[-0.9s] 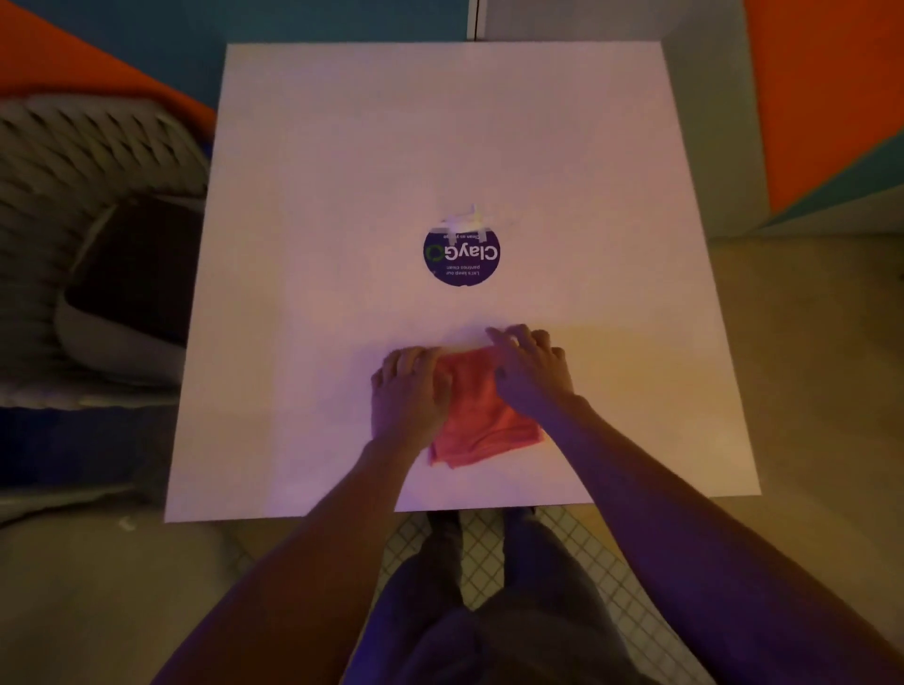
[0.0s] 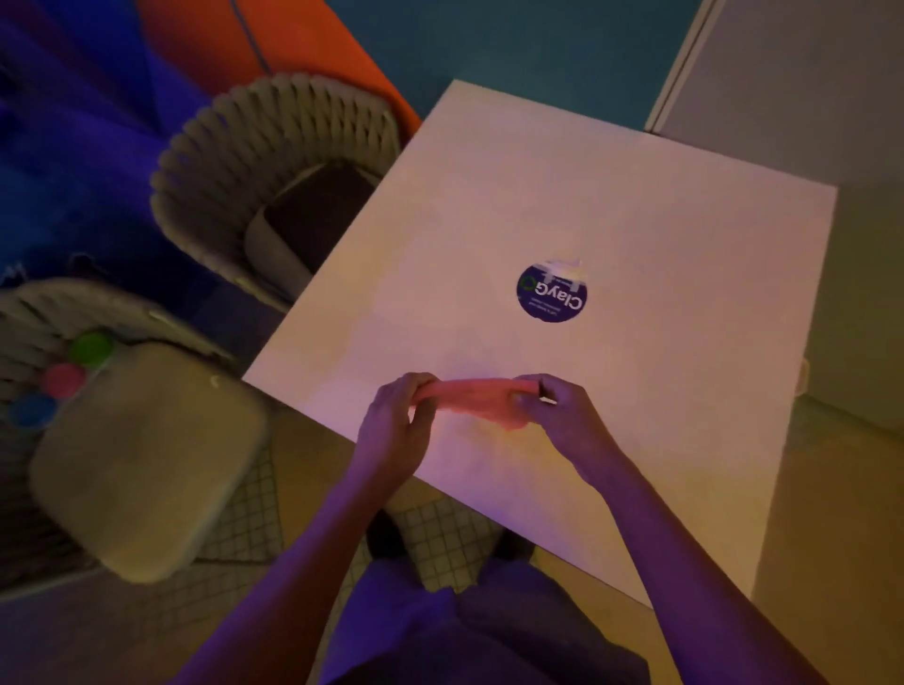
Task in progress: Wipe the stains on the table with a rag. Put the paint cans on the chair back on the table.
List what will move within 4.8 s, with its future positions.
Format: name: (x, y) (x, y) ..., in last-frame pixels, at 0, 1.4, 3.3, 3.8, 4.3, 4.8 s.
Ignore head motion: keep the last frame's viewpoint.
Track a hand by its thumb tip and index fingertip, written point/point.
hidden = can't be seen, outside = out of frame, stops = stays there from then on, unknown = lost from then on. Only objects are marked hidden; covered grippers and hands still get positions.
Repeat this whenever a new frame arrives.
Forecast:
pink folded rag: (480, 398) (227, 271) (364, 251) (356, 238) (347, 242) (347, 242)
left hand: (428, 400)/(433, 383) (159, 225)/(172, 227) (354, 221)/(358, 216) (332, 246)/(328, 228) (246, 223)/(250, 212) (103, 319)/(109, 314)
right hand: (521, 399)/(511, 386) (234, 245)/(247, 246) (375, 251)/(389, 253) (341, 241)/(368, 246) (270, 265)/(274, 264) (133, 329)/(140, 329)

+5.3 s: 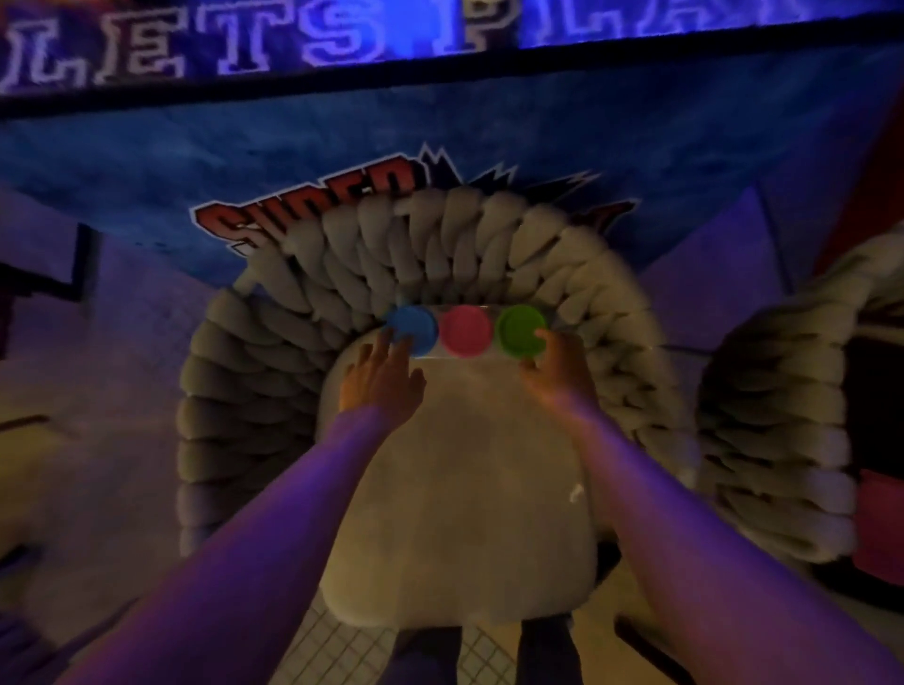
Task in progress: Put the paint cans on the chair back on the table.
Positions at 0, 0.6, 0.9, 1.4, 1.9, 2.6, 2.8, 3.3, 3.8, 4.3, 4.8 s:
pack of three paint cans with blue, pink and green lids: (466, 331) (470, 337) (485, 349) (772, 591) hidden hidden hidden hidden hidden outside outside
left hand: (420, 372)/(409, 333) (411, 347)/(398, 305) (420, 355)/(399, 310) (642, 553)/(640, 462) unknown
right hand: (521, 366)/(539, 338) (526, 348)/(548, 315) (542, 377)/(577, 332) outside unknown

